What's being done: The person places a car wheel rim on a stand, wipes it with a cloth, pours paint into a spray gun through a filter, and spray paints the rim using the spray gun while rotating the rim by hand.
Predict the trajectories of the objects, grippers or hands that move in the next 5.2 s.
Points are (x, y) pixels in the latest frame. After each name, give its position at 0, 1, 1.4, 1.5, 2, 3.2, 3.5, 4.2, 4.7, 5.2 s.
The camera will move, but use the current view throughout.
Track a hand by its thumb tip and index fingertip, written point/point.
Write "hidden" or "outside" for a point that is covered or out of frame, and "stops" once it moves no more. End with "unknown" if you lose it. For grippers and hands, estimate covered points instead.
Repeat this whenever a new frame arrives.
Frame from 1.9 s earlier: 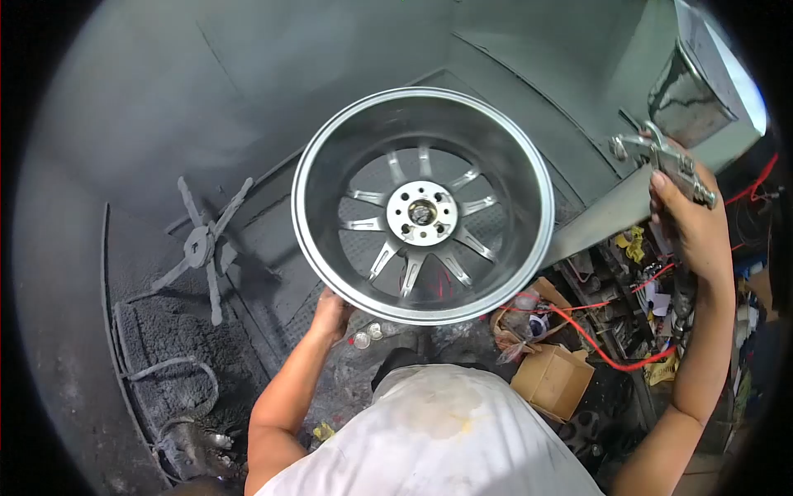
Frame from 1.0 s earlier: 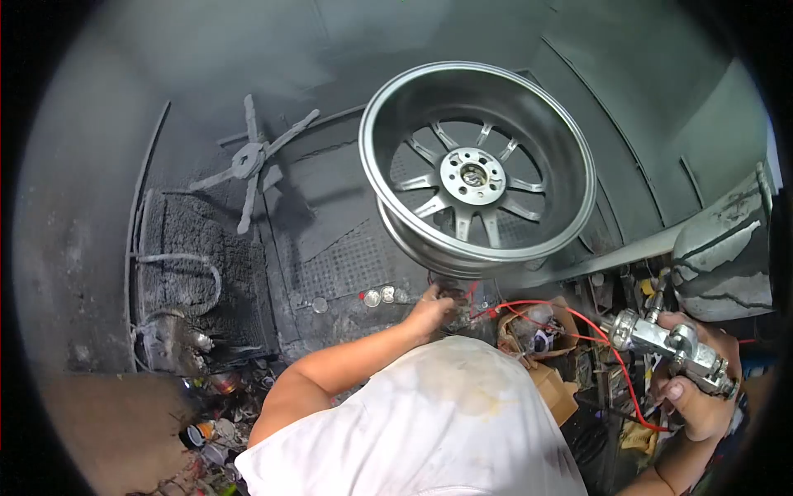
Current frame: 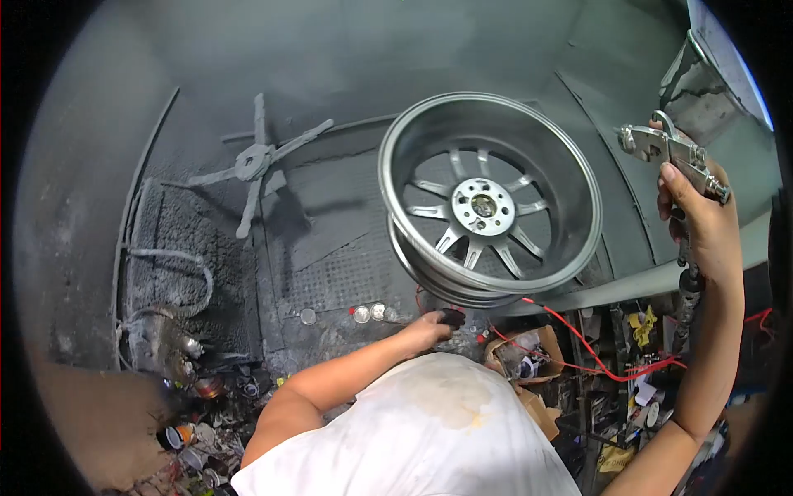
metal spray gun with paint cup and paper filter: (669, 149) (668, 233) (655, 297) (654, 301) (644, 297) (631, 279) (632, 268) (621, 292) (635, 288) (617, 224)
left hand: (450, 328)/(458, 313) (453, 335)/(456, 317) (399, 274)/(403, 258) (396, 268)/(400, 253) (449, 324)/(451, 307) (412, 277)/(412, 267) (441, 302)/(439, 284) (413, 292)/(415, 278) (434, 310)/(439, 293) (408, 279)/(407, 265)
right hand: (667, 169)/(656, 141) (656, 249)/(654, 226) (652, 313)/(649, 285) (651, 318)/(647, 286) (639, 311)/(636, 284) (625, 297)/(627, 265) (622, 289)/(632, 264) (613, 311)/(612, 282) (624, 309)/(632, 284) (607, 243)/(607, 217)

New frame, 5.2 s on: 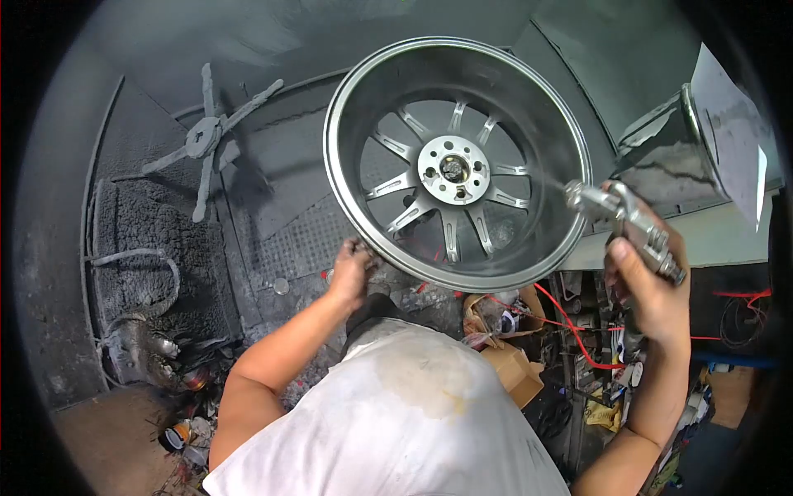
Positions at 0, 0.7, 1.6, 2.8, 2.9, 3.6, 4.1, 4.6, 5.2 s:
metal spray gun with paint cup and paper filter: (627, 216) (626, 298) (596, 287) (634, 287) (627, 298) (627, 297) (613, 291) (618, 278) (621, 309)
left hand: (371, 253)/(370, 237) (404, 288)/(406, 269) (389, 272)/(386, 250) (401, 272)/(399, 251) (408, 281)/(405, 258) (371, 245)/(376, 227) (403, 288)/(404, 266) (376, 252)/(376, 239) (379, 266)/(386, 250)
right hand: (616, 244)/(612, 201) (626, 323)/(604, 270) (583, 311)/(583, 266) (627, 302)/(626, 267) (627, 322)/(618, 274) (631, 320)/(617, 268) (607, 310)/(599, 267) (606, 293)/(607, 261) (620, 335)/(608, 283)

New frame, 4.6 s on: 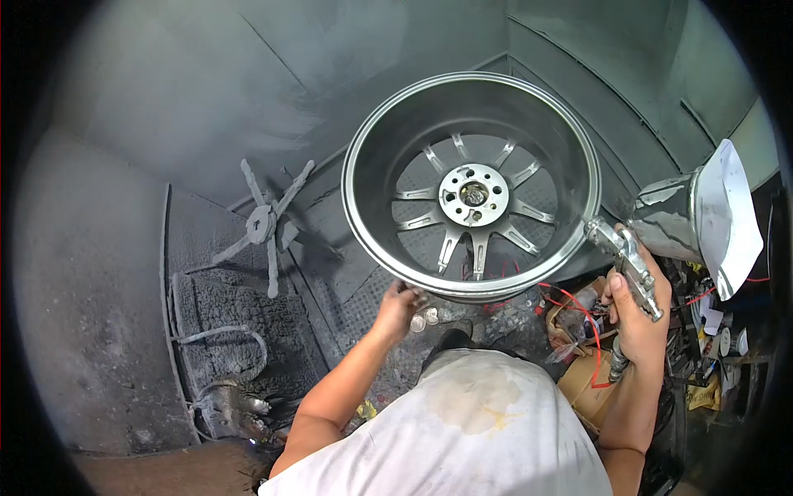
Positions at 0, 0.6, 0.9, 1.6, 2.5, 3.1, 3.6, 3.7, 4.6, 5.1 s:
metal spray gun with paint cup and paper filter: (627, 254) (628, 289) (632, 262) (641, 257) (616, 318) (628, 313) (630, 296) (619, 318) (618, 229) (725, 197)
left hand: (422, 293)/(421, 281) (428, 304)/(432, 289) (451, 319)/(452, 296) (407, 275)/(412, 272) (462, 329)/(464, 313) (427, 302)/(430, 287) (451, 329)/(457, 308) (435, 312)/(437, 294) (463, 335)/(455, 304) (405, 283)/(401, 262)
right hand: (612, 276)/(616, 239) (624, 318)/(613, 264) (627, 297)/(621, 245) (628, 279)/(629, 237) (613, 344)/(603, 293) (625, 340)/(618, 283) (621, 322)/(623, 276) (615, 346)/(608, 294) (607, 270)/(599, 200) (714, 218)/(711, 176)

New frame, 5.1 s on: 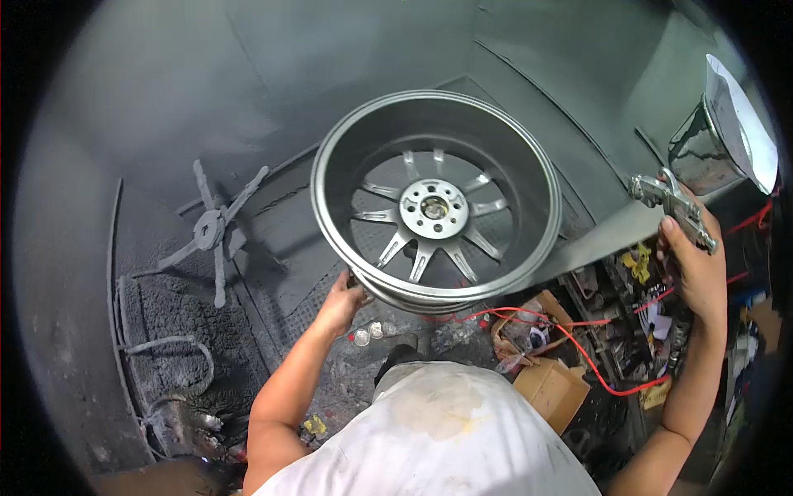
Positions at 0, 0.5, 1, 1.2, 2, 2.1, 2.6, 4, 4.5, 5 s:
silver alloy wheel rim: (434, 206) (435, 206) (428, 210) (426, 210) (429, 209) (428, 209) (419, 199) stops
metal spray gun with paint cup and paper filter: (675, 203) (686, 304) (623, 353) (597, 307) (641, 226) (664, 241) (593, 342) (332, 426) (169, 411) (158, 421)
left hand: (364, 291)/(358, 271) (447, 352)/(440, 324) (420, 335)/(416, 313) (414, 336)/(412, 312) (431, 345)/(440, 330) (432, 348)/(442, 336) (463, 360)/(459, 346) outside outside outside
right hand: (665, 219)/(662, 188) (684, 327)/(684, 286) (628, 396)/(622, 325) (603, 358)/(584, 280) (636, 259)/(637, 207) (655, 268)/(662, 225) (579, 361)/(580, 343) (353, 450)/(345, 440) (160, 436)/(170, 426) (162, 448)/(167, 423)

